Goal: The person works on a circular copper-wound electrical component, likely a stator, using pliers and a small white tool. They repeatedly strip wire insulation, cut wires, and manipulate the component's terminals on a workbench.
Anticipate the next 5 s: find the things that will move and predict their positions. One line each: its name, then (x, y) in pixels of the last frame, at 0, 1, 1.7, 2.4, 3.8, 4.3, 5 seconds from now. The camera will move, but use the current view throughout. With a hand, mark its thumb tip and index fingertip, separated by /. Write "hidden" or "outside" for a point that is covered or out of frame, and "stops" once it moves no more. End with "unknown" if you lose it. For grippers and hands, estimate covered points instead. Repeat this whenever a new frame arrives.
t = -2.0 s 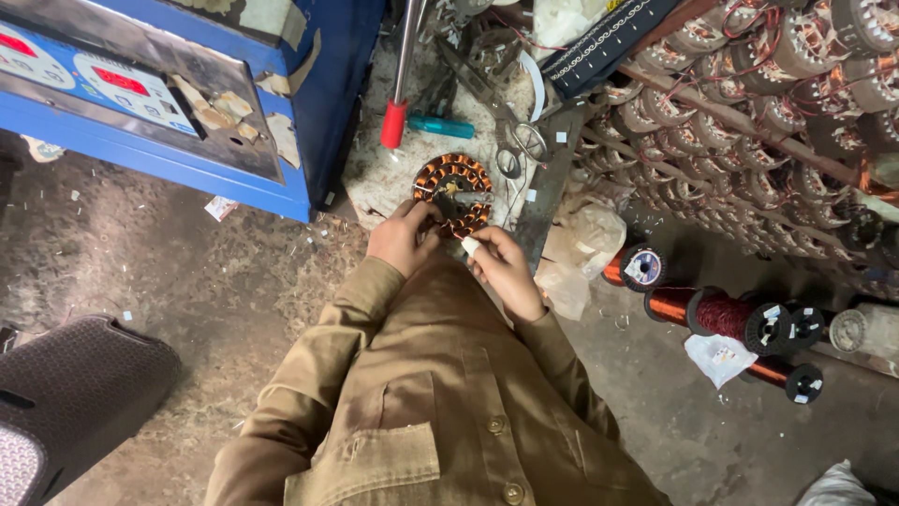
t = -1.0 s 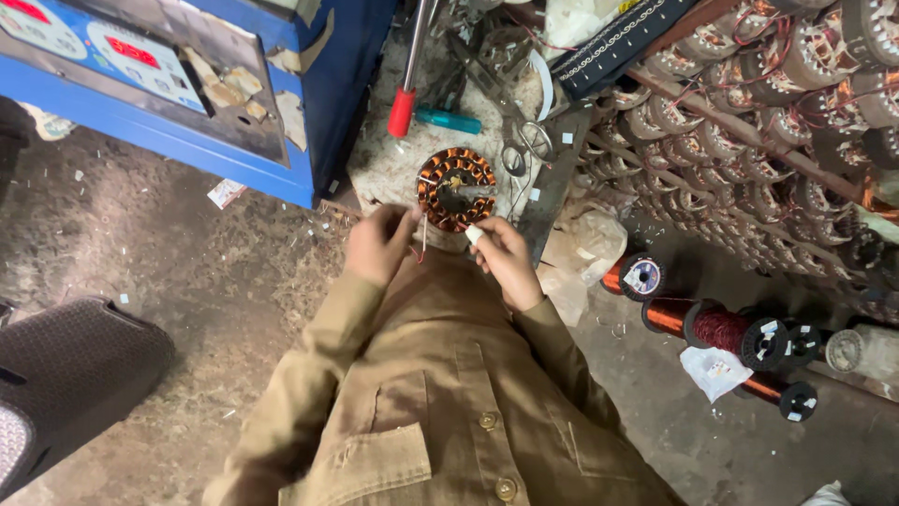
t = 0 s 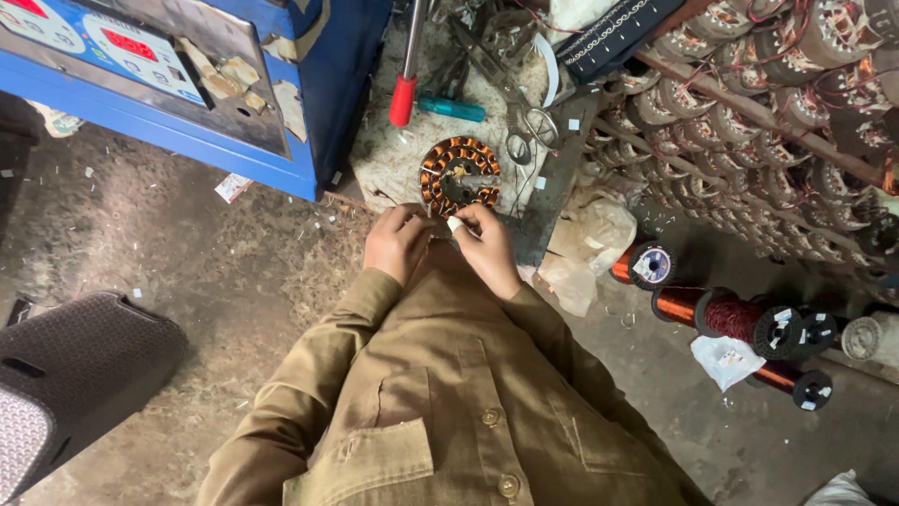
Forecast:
left hand: (427, 233)/(432, 222) (433, 213)/(426, 208) (435, 211)/(429, 207) (432, 216)/(434, 210) (441, 229)/(433, 225) (447, 234)/(436, 218) (442, 213)/(446, 196)
right hand: (455, 224)/(457, 219) (444, 214)/(437, 197) (449, 223)/(445, 207) stops

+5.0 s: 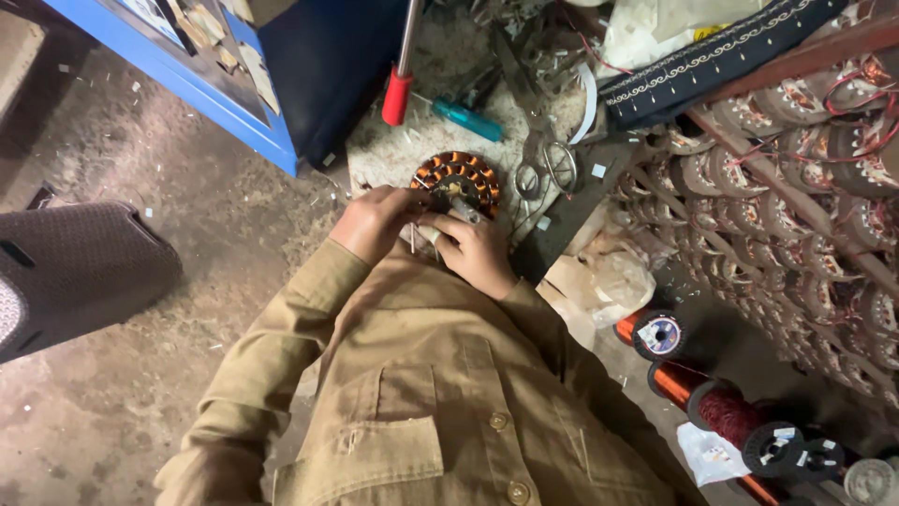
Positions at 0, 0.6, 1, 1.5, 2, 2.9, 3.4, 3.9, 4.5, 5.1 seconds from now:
copper-wound circular stator: (455, 188) (447, 190) (450, 192) (452, 191) (436, 203) (437, 202) (446, 184) (439, 189) stops
left hand: (413, 217)/(420, 199) (396, 213)/(390, 199) (411, 215)/(408, 200) (417, 242)/(406, 236) (407, 235)/(401, 230) (415, 220)/(406, 209) (409, 233)/(400, 221) (407, 238)/(396, 221) (408, 246)/(392, 222) (398, 228)/(376, 190)
right hand: (436, 232)/(420, 218) (430, 234)/(418, 221) (434, 236)/(424, 225) (433, 230)/(424, 216) (414, 245)/(412, 233) (429, 241)/(421, 228) (428, 226)/(415, 209) (418, 229)/(410, 220) (417, 235)/(411, 227) (414, 240)/(409, 232)

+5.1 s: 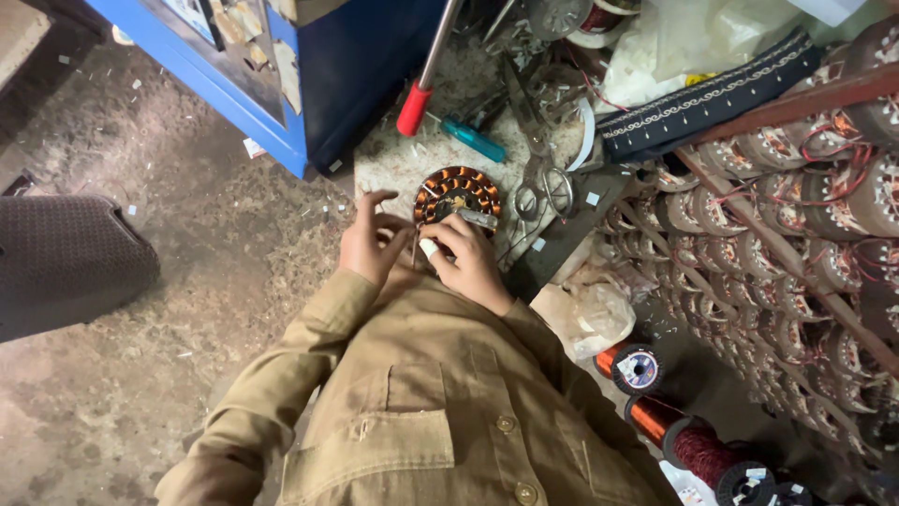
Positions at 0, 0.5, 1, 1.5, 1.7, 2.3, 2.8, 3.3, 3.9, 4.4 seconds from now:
left hand: (408, 234)/(391, 194) (409, 235)/(396, 198) (410, 244)/(400, 210) (406, 246)/(408, 226) (410, 243)/(410, 229) (401, 225)/(410, 246) (409, 236)/(410, 222) (411, 232)/(404, 234) (393, 218)/(391, 197) (411, 219)/(417, 207)
right hand: (425, 245)/(421, 237) (433, 242)/(427, 232) (432, 241)/(427, 231) (431, 242)/(425, 231) (428, 242)/(424, 232) (429, 238)/(420, 225) (427, 237)/(424, 215) (426, 239)/(424, 218) (543, 193)/(563, 168) (524, 188)/(561, 151)

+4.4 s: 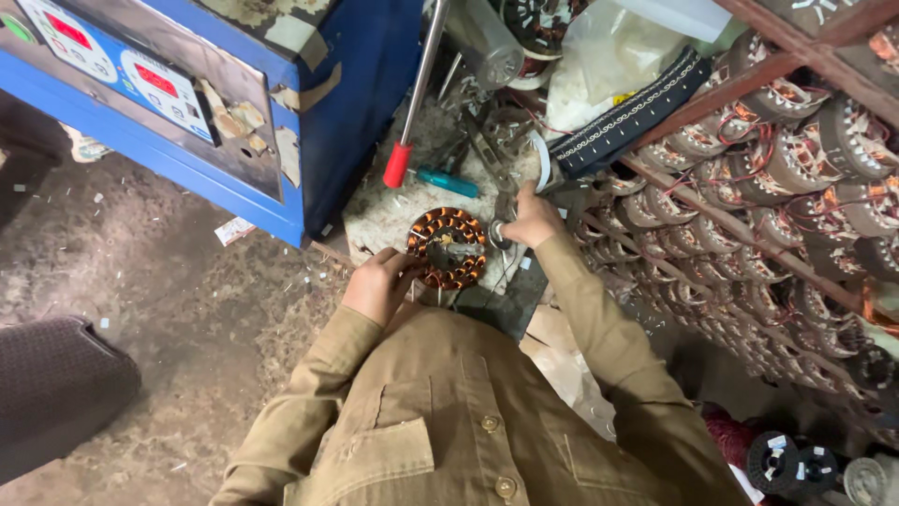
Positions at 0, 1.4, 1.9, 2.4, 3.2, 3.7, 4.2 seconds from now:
copper-wound circular stator: (447, 249) (446, 237) (446, 237) (446, 237) (446, 237) (444, 228) (437, 224)
large metal scissors: (503, 183) (463, 333) (461, 335) (548, 244) (508, 172) stops
left hand: (414, 274)/(418, 262) (405, 283)/(413, 277) (403, 284)/(408, 281) (407, 276)/(406, 257) (417, 260)/(411, 258) (416, 259)/(425, 255) (407, 256)/(417, 252)
right hand: (504, 225)/(527, 187) (491, 392)/(502, 390) (471, 383)/(501, 384) (536, 303)/(550, 308) (470, 272)/(478, 271) (436, 294)/(448, 288) (436, 299)/(441, 288)

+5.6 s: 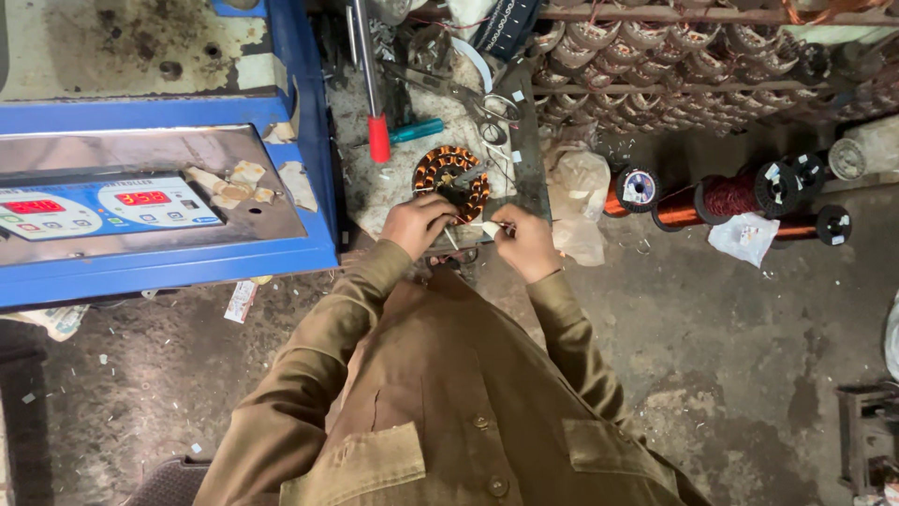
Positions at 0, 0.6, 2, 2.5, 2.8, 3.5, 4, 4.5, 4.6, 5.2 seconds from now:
copper-wound circular stator: (451, 181) (451, 180) (428, 202) (426, 186) stops
left hand: (449, 219)/(453, 211) (450, 219)/(452, 214) (459, 252)/(457, 245) (423, 231)/(424, 231) (422, 230)/(423, 235) (384, 232)/(385, 231) (502, 175)/(503, 159) (472, 159)/(475, 145) (468, 159)/(468, 157) (499, 168)/(488, 159)
right hand: (498, 229)/(497, 220) (487, 223)/(486, 211) (444, 243)/(439, 220) (435, 247)/(436, 253) (440, 270)/(435, 273) (486, 181)/(493, 174) (482, 199)/(484, 182) (532, 203)/(514, 194) (542, 197)/(523, 189) (595, 183)/(584, 169)

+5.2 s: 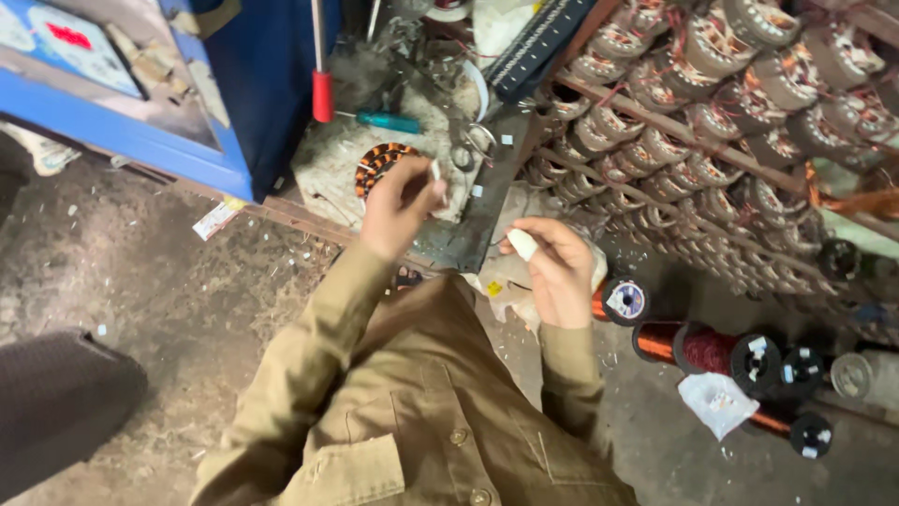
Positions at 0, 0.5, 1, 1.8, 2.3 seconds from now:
short wire with white sleeve: (437, 179) (418, 293) (404, 396) (382, 370) (378, 365)
small metal wire cutter: (506, 246) (442, 301) (411, 429) (417, 429) (413, 421)
left hand: (443, 188)/(440, 176) (430, 308)/(422, 288) (410, 417)/(412, 395) (384, 384)/(370, 340) (380, 381)/(366, 335)
right hand: (525, 242)/(520, 224) (462, 316)/(457, 290) (421, 452)/(421, 439) (416, 453)/(424, 452) (419, 438)/(427, 436)

